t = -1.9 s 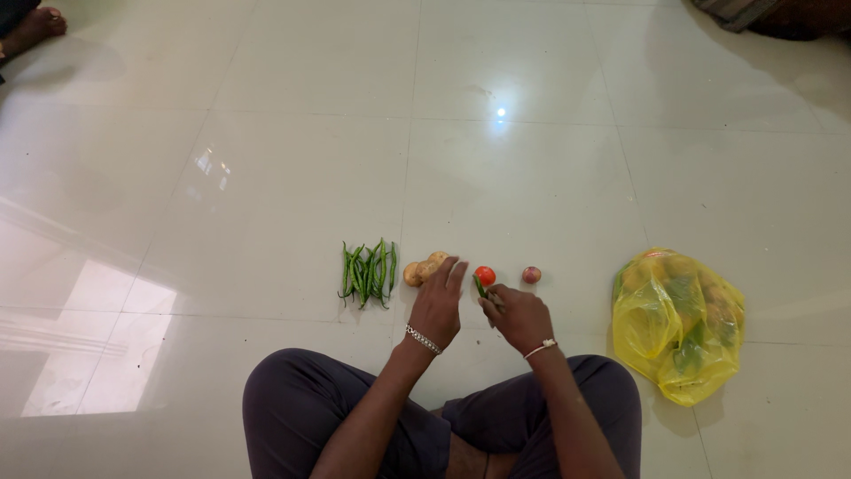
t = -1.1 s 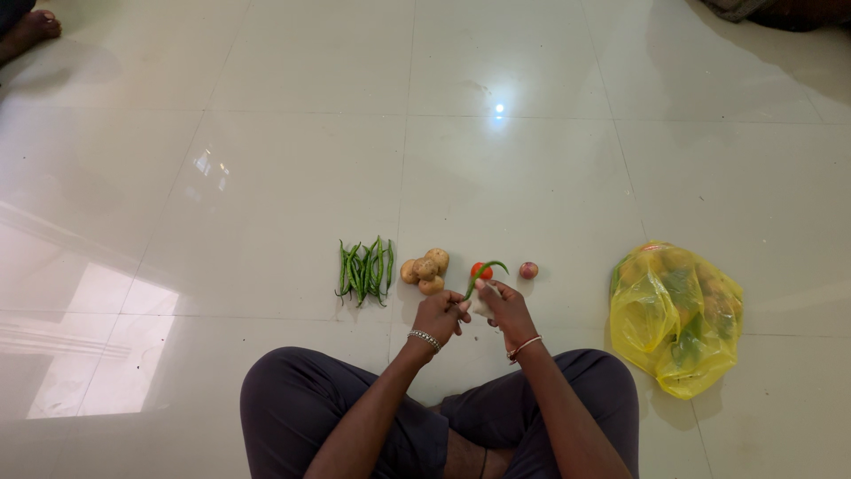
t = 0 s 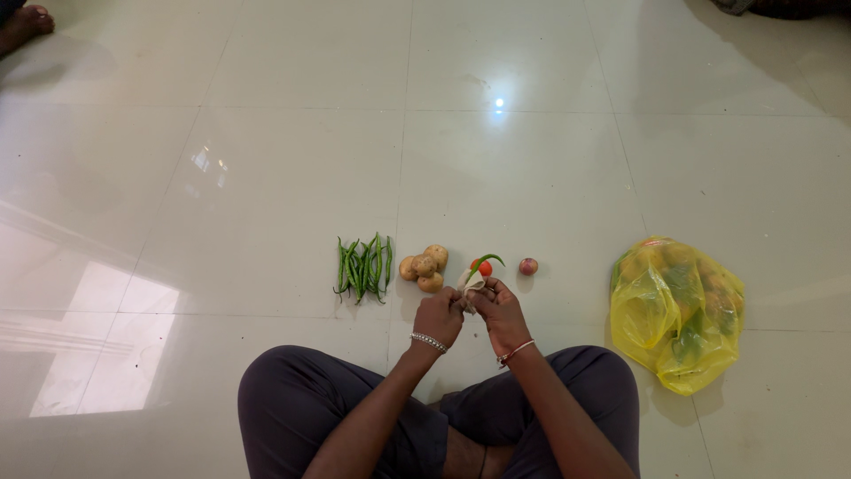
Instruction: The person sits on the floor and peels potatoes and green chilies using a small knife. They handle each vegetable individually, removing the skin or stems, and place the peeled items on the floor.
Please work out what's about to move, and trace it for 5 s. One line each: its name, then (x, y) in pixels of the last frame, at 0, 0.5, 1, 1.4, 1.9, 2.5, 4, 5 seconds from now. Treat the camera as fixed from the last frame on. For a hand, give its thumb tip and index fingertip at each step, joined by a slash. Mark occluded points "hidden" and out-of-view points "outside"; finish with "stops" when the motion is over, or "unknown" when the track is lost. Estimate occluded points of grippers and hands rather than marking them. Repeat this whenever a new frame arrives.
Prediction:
curved green chili: (473, 267) (489, 277) (486, 277) (488, 286) (484, 278) (489, 282) (489, 285) (488, 276)
small off-white cloth: (471, 285) (482, 285) (478, 284) (500, 272) (475, 284) (498, 275) (505, 269) (480, 283)
left hand: (463, 300)/(459, 304) (470, 304)/(465, 305) (468, 298)/(467, 308) (473, 307)/(474, 316) (471, 304)/(470, 308) (478, 304)/(473, 308) (481, 307)/(472, 314) (477, 312)/(469, 309)
right hand: (474, 293)/(476, 280) (485, 281)/(476, 283) (475, 289)/(468, 288) (495, 274)/(490, 273) (474, 291)/(467, 294) (488, 281)/(482, 281) (494, 275)/(491, 275) (477, 290)/(471, 293)

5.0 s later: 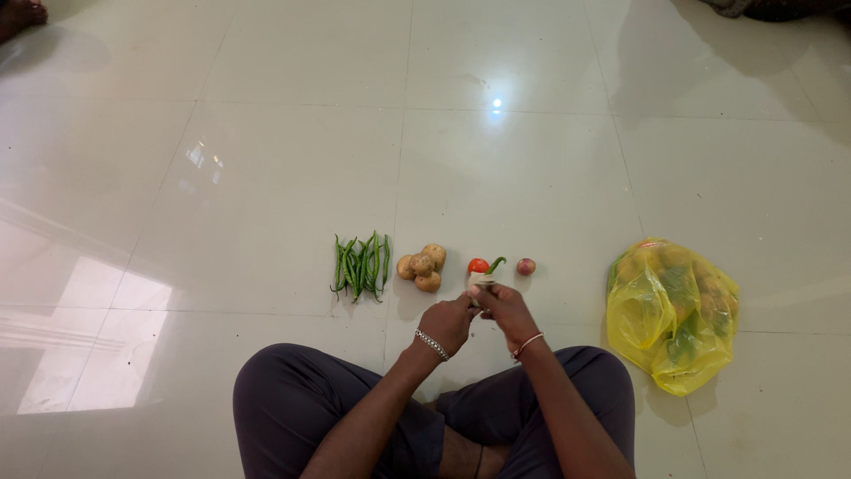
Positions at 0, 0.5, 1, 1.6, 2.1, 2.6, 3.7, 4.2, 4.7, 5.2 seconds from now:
small off-white cloth: (479, 282) (510, 267) (480, 283) (497, 274) (503, 273) (479, 283) (493, 278) (486, 278) (510, 272) (479, 281)
left hand: (475, 311)/(467, 308) (483, 313)/(468, 318) (472, 309)/(466, 306) (472, 308)/(467, 309) (469, 308)/(464, 313) (467, 299)/(470, 307) (474, 305)/(479, 323) (471, 299)/(470, 306) (474, 301)/(471, 307) (466, 293)/(466, 306)
right hand: (476, 289)/(470, 292) (502, 269)/(496, 268) (471, 294)/(466, 293) (485, 280)/(482, 281) (492, 275)/(488, 276) (473, 291)/(468, 291) (495, 275)/(484, 280) (480, 286)/(473, 287) (509, 269)/(501, 270) (472, 290)/(467, 287)

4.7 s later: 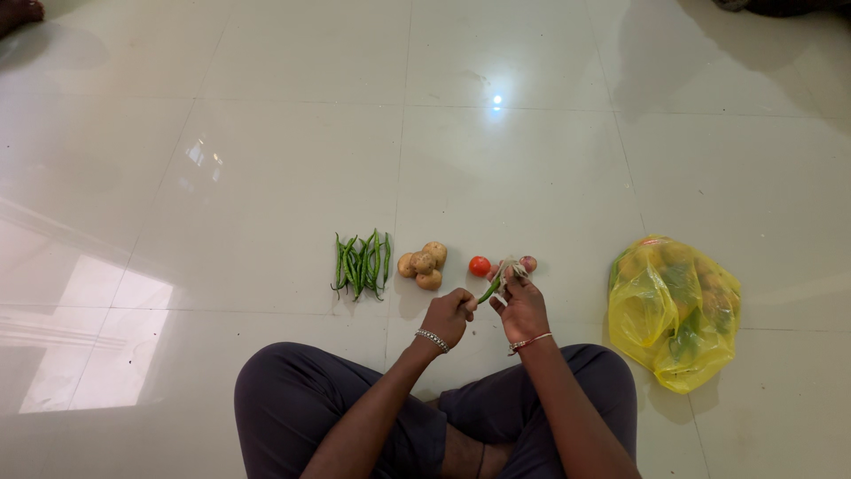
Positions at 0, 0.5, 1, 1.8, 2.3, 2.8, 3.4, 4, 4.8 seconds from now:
curved green chili: (495, 285) (486, 268) (495, 283) (493, 285) (489, 273) (486, 269) (487, 268) (467, 264) (487, 284)
small off-white cloth: (511, 270) (480, 279) (516, 263) (509, 269) (481, 277) (480, 273) (479, 273) (470, 279) (497, 271)
right hand: (510, 268)/(502, 268) (473, 288)/(468, 285) (507, 268)/(501, 263) (501, 271)/(498, 270) (479, 282)/(470, 288) (481, 280)/(477, 277) (472, 284)/(471, 275) (477, 286)/(470, 272) (494, 274)/(489, 272)

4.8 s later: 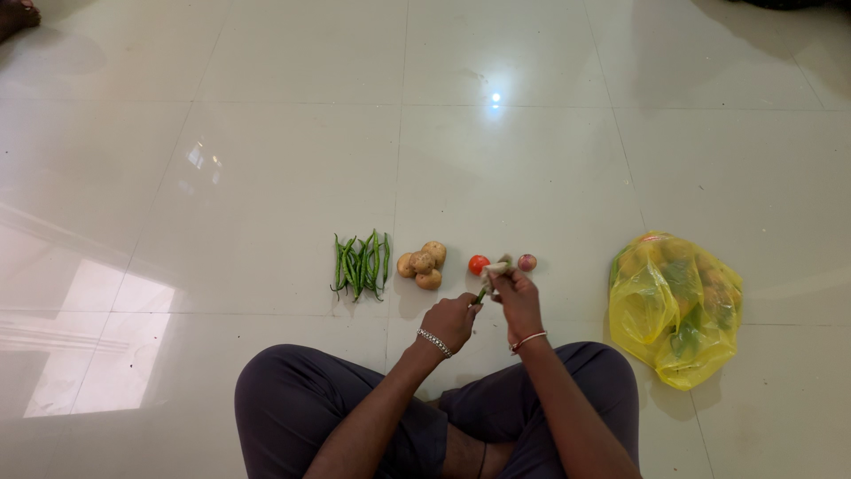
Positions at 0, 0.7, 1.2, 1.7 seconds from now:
right hand: (495, 273)/(489, 272) (477, 285)/(475, 281) (496, 273)/(495, 269) (491, 276)/(488, 273)

